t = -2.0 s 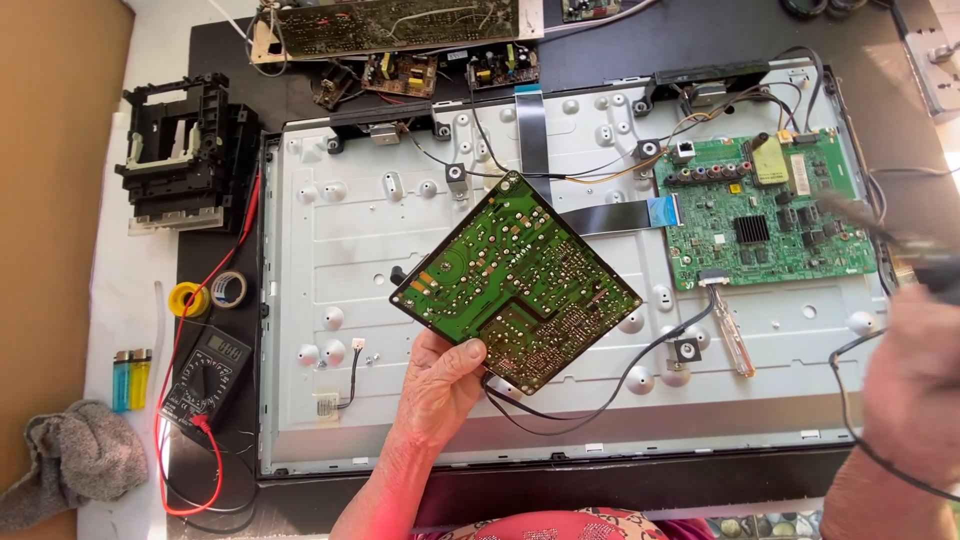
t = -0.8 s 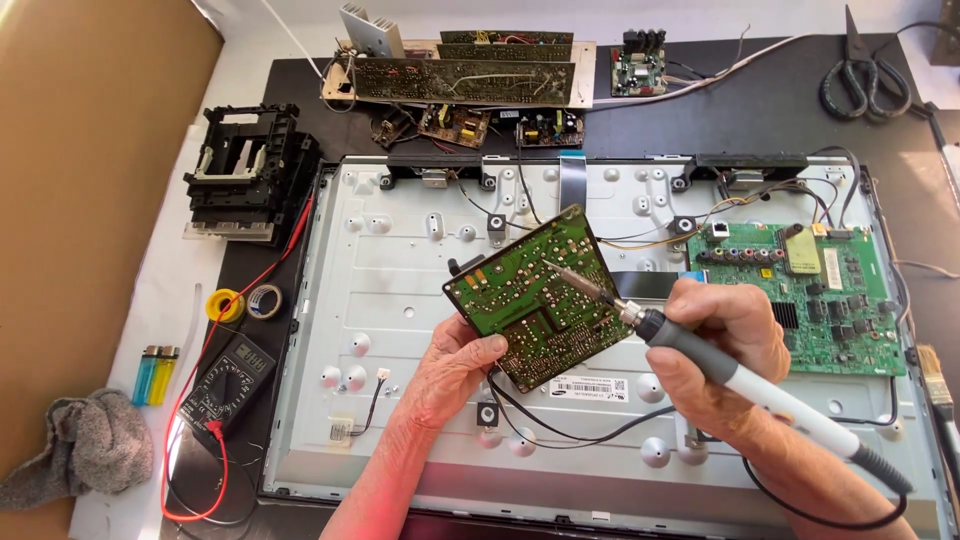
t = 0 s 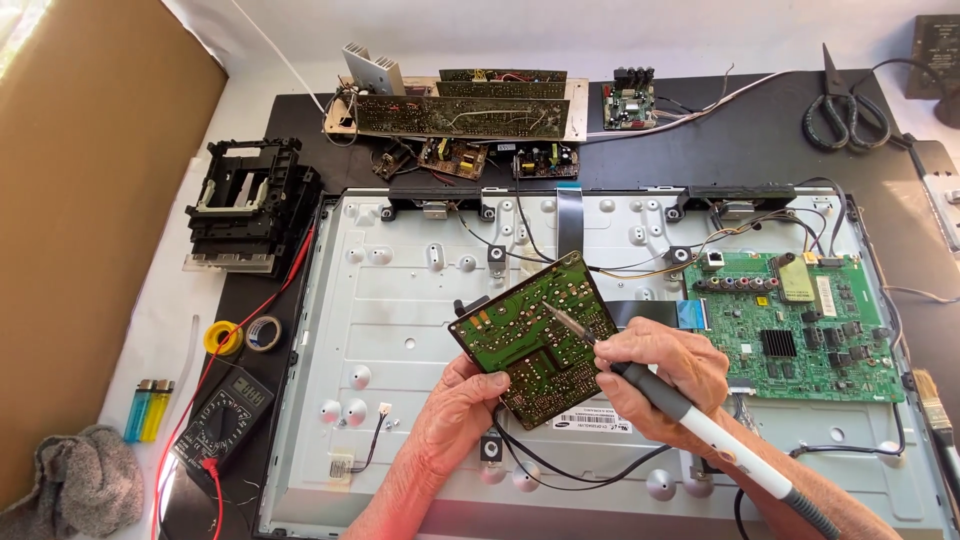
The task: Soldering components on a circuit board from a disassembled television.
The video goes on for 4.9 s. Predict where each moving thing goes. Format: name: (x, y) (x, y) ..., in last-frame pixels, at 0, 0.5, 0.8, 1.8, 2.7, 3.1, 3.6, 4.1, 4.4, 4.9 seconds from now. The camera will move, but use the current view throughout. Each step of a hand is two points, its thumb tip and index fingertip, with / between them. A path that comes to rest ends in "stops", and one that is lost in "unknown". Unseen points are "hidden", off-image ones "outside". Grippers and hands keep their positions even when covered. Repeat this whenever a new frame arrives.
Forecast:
grey and white soldering iron: (682, 411) (659, 409) (655, 408) (644, 425) (638, 427) (635, 433) (628, 435) stops
right hand: (598, 372)/(604, 348) (582, 372)/(585, 351) (581, 374)/(582, 354) (574, 384)/(577, 365) (565, 392)/(567, 370) (563, 404)/(563, 380) (558, 404)/(558, 379) (559, 410)/(556, 387) stops

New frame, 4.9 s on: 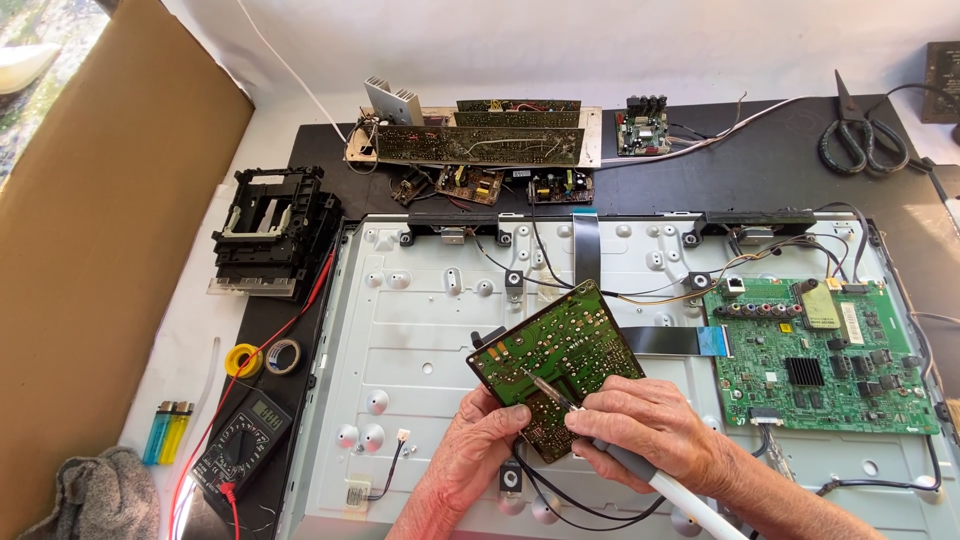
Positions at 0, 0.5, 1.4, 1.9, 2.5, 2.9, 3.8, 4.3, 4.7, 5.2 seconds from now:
green and orange power supply circuit board: (558, 370) (557, 369) (559, 369) (559, 369) (559, 368) (560, 368) (544, 338) (565, 297) (608, 295) (532, 314)
grey and white soldering iron: (648, 472) (647, 473) (642, 473) (643, 475) (639, 477) (644, 476) (692, 374) (734, 331) (789, 351) (618, 434)
left hand: (528, 412)/(535, 376) (529, 411)/(538, 377) (529, 411)/(538, 378) (530, 410)/(535, 378) (530, 410)/(535, 380) (529, 410)/(534, 377) (511, 385)/(506, 346) (527, 355)/(529, 317) (555, 353)/(556, 325) (529, 344)/(570, 321)
right hand: (577, 442)/(574, 419) (576, 442)/(572, 419) (573, 444)/(568, 421) (572, 445)/(566, 422) (567, 453)/(559, 426) (570, 450)/(562, 424) (632, 339)/(637, 304) (658, 306)/(662, 284) (698, 299)/(702, 281) (584, 392)/(579, 385)

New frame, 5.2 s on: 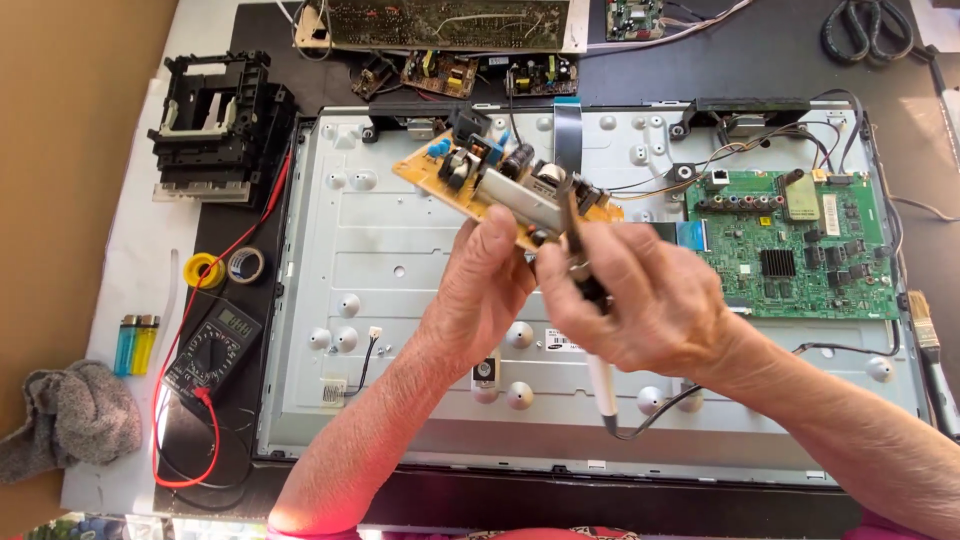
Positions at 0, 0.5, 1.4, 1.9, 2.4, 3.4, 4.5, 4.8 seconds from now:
green and orange power supply circuit board: (502, 180) (475, 223) (470, 230) (466, 240) (457, 238) (451, 231) (452, 242) (457, 244)
grey and white soldering iron: (591, 300) (601, 386) (668, 274) (650, 310) (664, 296) (655, 341) stops
left hand: (499, 213)/(546, 195) (487, 235)/(474, 207) (449, 270)/(441, 245) (412, 258)/(443, 238) (416, 268)/(438, 245) (417, 280)/(437, 247) (412, 288)/(443, 257) (418, 287)/(451, 261)
right hand: (557, 261)/(551, 252) (541, 337)/(527, 310) (580, 277)/(587, 231) (577, 306)/(596, 263) (603, 285)/(605, 248) (598, 348)/(607, 300) (606, 324)/(620, 295) (607, 320)/(625, 293)

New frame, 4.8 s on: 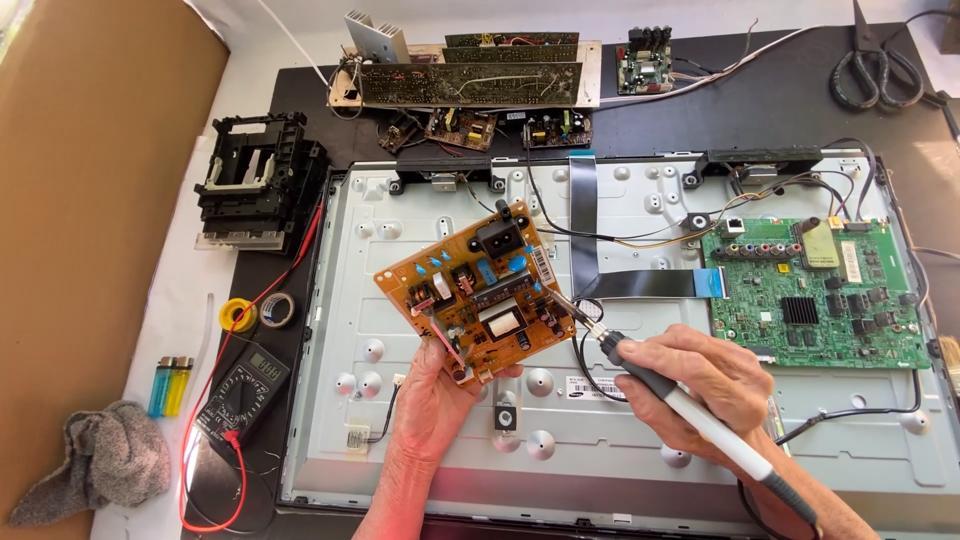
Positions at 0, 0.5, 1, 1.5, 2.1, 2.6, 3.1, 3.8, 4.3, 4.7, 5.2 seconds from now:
grey and white soldering iron: (669, 391) (675, 398) (674, 370) (705, 367) (689, 371) (687, 378) (707, 384) (681, 400) (677, 408) (673, 410) (656, 418)
right hand: (621, 374)/(638, 348) (638, 379)/(637, 353) (622, 358)/(628, 335) (650, 356)/(662, 328) (638, 357)/(644, 336) (634, 362)/(638, 343) (658, 360)/(664, 341) (634, 375)/(638, 356) (629, 380)/(632, 365) (625, 385)/(625, 368) (610, 390)/(612, 374)

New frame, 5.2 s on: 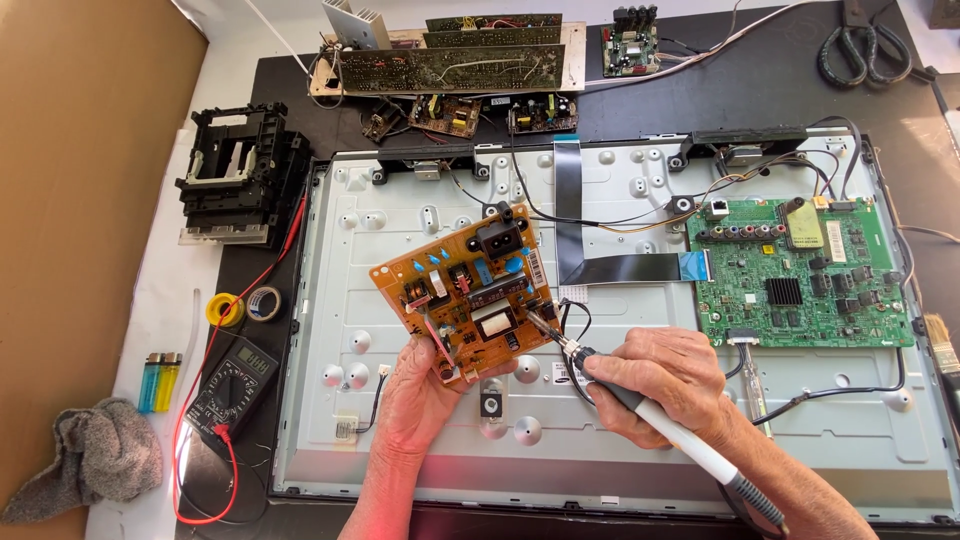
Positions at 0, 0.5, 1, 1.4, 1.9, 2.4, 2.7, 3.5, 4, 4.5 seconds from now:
grey and white soldering iron: (639, 403) (645, 410) (633, 415) (627, 417) (626, 418) (626, 423) stops
right hand: (593, 377)/(595, 361) (603, 384)/(600, 370) (586, 381)/(588, 372) (583, 387)/(585, 376) (583, 383)/(583, 374) (585, 389)/(582, 379) (584, 387)/(584, 380) (586, 397)/(580, 388) stops

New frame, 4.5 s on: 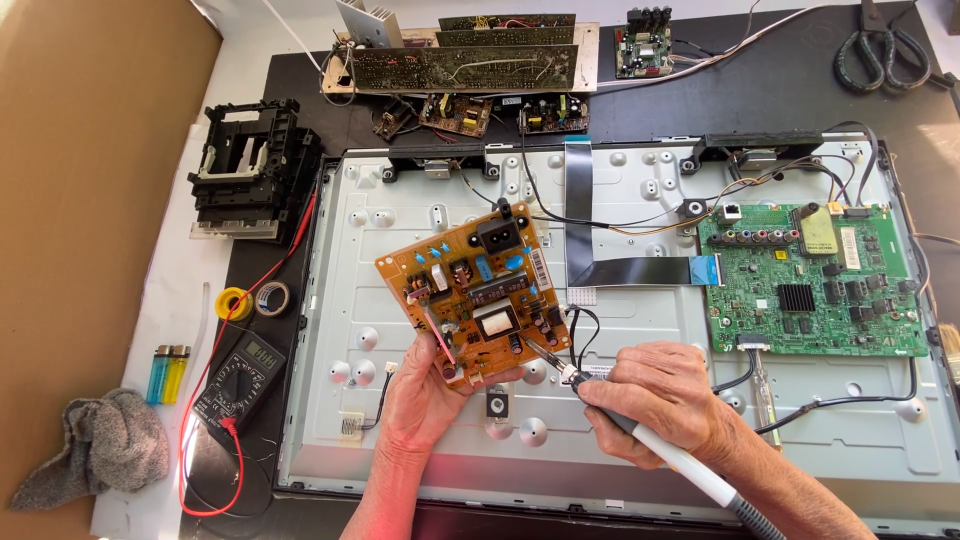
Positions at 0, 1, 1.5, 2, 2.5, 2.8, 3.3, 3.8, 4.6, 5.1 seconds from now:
grey and white soldering iron: (633, 428) (632, 421) (641, 409) (645, 409) (682, 341) (694, 317) (661, 323) (667, 324) (591, 377) (590, 376)
right hand: (593, 397)/(587, 388) (594, 403)/(591, 377) (594, 397)/(600, 365) (596, 399)/(603, 365) (623, 351)/(637, 313) (628, 316)/(640, 285) (600, 328)/(614, 283) (606, 314)/(613, 289) (544, 375)/(539, 333) (542, 375)/(539, 335)

